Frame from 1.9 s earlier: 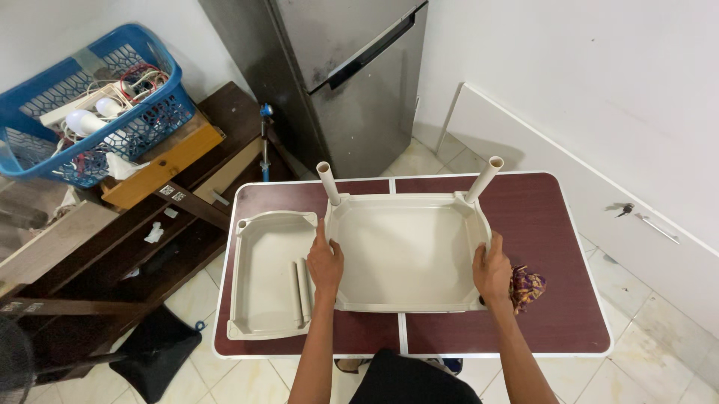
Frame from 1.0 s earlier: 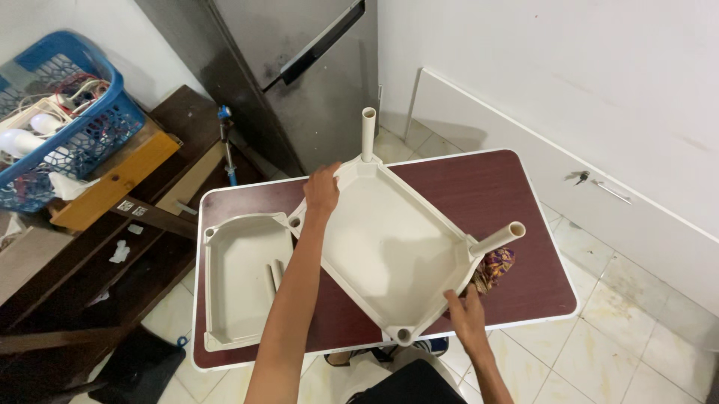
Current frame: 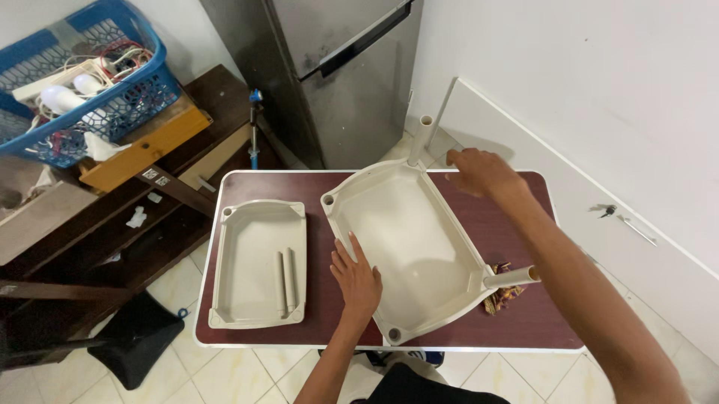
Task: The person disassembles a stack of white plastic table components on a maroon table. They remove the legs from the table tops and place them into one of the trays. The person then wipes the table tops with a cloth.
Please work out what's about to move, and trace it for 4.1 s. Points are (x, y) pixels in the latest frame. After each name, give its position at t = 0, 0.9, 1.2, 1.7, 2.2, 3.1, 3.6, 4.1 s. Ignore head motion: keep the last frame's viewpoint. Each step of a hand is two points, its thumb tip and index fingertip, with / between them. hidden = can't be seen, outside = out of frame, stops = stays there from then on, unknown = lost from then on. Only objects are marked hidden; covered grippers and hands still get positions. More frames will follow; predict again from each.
white plastic tiered tray rack: (407, 251) (401, 252) (398, 241) (392, 238) stops
white plastic tube leg: (421, 139) (428, 140) (463, 137) (506, 214) (498, 265) (485, 272) stops
white plastic tube leg: (512, 277) (481, 299) (479, 324) (339, 326) (317, 294) (308, 275) stops
left hand: (375, 269)/(348, 234) (351, 274)/(330, 236) (341, 245)/(326, 206) (358, 189)/(358, 181) (381, 195)/(381, 178) (404, 202)/(399, 172) (465, 291)/(475, 254) (479, 287)/(484, 254)
right hand: (448, 177)/(453, 165) (439, 199)/(438, 187) (453, 201)/(455, 202) (454, 252)/(451, 249) (439, 273)/(435, 272) (439, 286)/(446, 284) (546, 267)/(541, 243) (479, 253)/(474, 246)

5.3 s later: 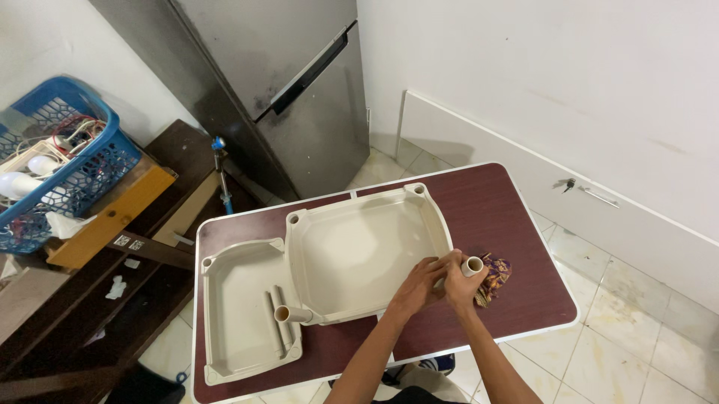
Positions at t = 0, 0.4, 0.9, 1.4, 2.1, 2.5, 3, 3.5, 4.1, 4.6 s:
white plastic tube leg: (467, 269) (467, 266) (466, 263) (464, 240) (452, 225) (443, 230) (333, 221) (198, 309) (245, 320) (246, 331)
left hand: (447, 294)/(454, 269) (451, 292)/(451, 274) (448, 293)/(453, 269) (456, 279)/(451, 251) (439, 258)/(447, 264) (434, 265)/(432, 251) (331, 252)/(329, 242) (202, 337)/(196, 323) (244, 335)/(237, 326) (244, 350)/(231, 338)
right hand: (455, 255)/(459, 259) (447, 259)/(445, 271) (448, 249)/(447, 267) (447, 239)/(453, 222) (443, 236)/(447, 228) (434, 239)/(444, 228) (320, 228)/(325, 209) (191, 328)/(184, 302) (239, 336)/(235, 316) (238, 351)/(242, 333)

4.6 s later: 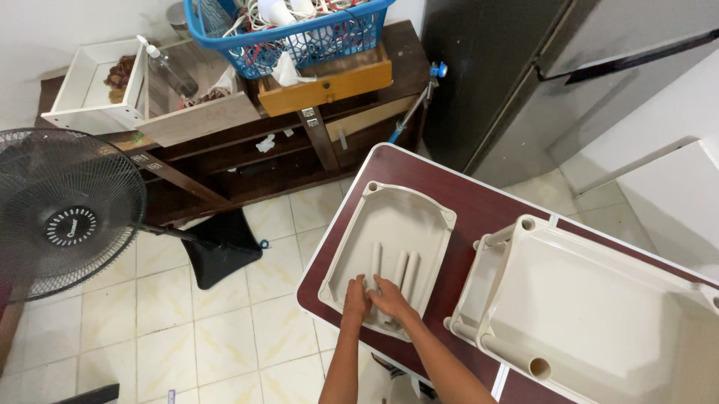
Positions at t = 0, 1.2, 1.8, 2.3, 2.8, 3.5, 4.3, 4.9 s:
white plastic tiered tray rack: (607, 323) (614, 333) (593, 318) (588, 315) (593, 317) (596, 322) (601, 322) (615, 338)
white plastic tube leg: (528, 362) (519, 352) (501, 320) (497, 316) (492, 307) (497, 313) (507, 306) (515, 297)
left hand: (370, 292)/(364, 271) (541, 367)/(535, 341) (516, 332)/(506, 314) (505, 325)/(498, 318) (517, 319)/(495, 307) (512, 322)/(492, 304) (514, 331)/(505, 313) (542, 363)/(521, 310)
right hand: (369, 291)/(377, 275) (556, 388)/(539, 347) (495, 342)/(520, 363) (496, 335)/(522, 360) (495, 317)/(506, 343) (502, 315)/(508, 346) (511, 312)/(516, 342) (560, 320)/(563, 300)

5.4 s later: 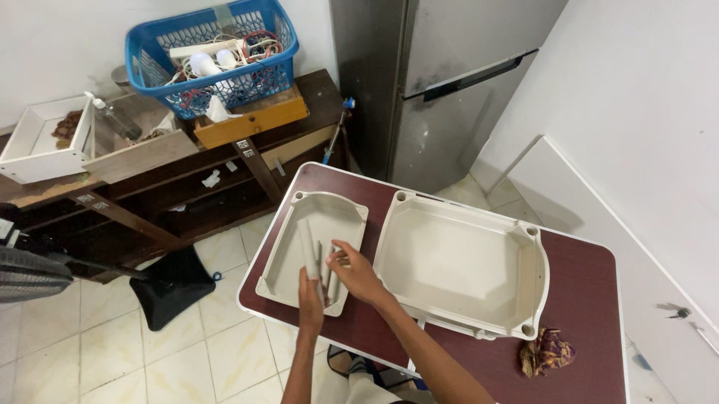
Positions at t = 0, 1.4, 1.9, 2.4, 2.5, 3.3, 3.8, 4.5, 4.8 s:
white plastic tube leg: (309, 254) (300, 273) (312, 271) stops
left hand: (314, 276)/(321, 267) (299, 286)/(291, 277) (321, 246)/(320, 239) (398, 244)/(385, 221) (394, 243)/(385, 225) (488, 261)/(486, 246) (558, 322)/(540, 311) (546, 336)/(547, 321) (543, 336)/(539, 329)
right hand: (328, 258)/(332, 241) (296, 288)/(296, 289) (345, 256)/(342, 245) (530, 273)/(565, 262) (529, 277)/(544, 269) (542, 282)/(538, 279) (512, 331)/(518, 315) (508, 318)/(515, 298) (508, 311)/(524, 299)

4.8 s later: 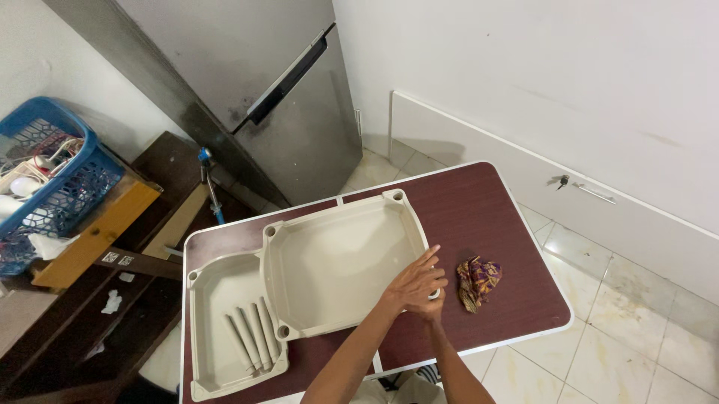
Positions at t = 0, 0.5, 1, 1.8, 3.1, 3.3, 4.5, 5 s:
left hand: (440, 298)/(437, 291) (439, 302)/(434, 290) (433, 300)/(427, 292) (423, 305)/(430, 281) (433, 302)/(428, 294) (432, 303)/(428, 296) (436, 303)/(430, 294) (438, 299)/(428, 294)
right hand: (409, 286)/(419, 266) (406, 279)/(419, 264) (404, 279)/(421, 267) (406, 291)/(416, 269) (404, 297)/(407, 277) (404, 295)/(406, 277) (408, 286)/(417, 270) (409, 279)/(420, 270)

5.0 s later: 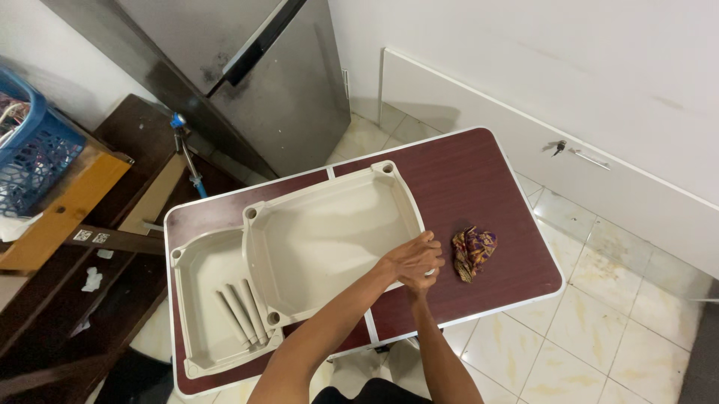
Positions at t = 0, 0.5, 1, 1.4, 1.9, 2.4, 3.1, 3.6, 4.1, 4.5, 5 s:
white plastic tiered tray rack: (335, 242) (335, 247) (334, 243) (340, 242) (330, 253) (325, 251) (335, 256) (326, 258) (335, 252) (337, 246) (340, 249)
left hand: (435, 276)/(425, 270) (430, 280)/(427, 270) (428, 278)/(423, 262) (445, 279)/(444, 246) (317, 242)/(307, 216) (251, 266)/(229, 245) (257, 324)/(256, 298) (286, 318)/(276, 306) (297, 301)/(293, 292) stops
right hand: (403, 255)/(415, 245) (403, 266)/(416, 243) (403, 267)/(413, 244) (411, 271)/(417, 247) (440, 207)/(444, 191) (404, 215)/(394, 188) (302, 254)/(296, 231) (243, 339)/(252, 323) (258, 334)/(259, 322) (254, 326)/(260, 316) (263, 329)/(264, 320)

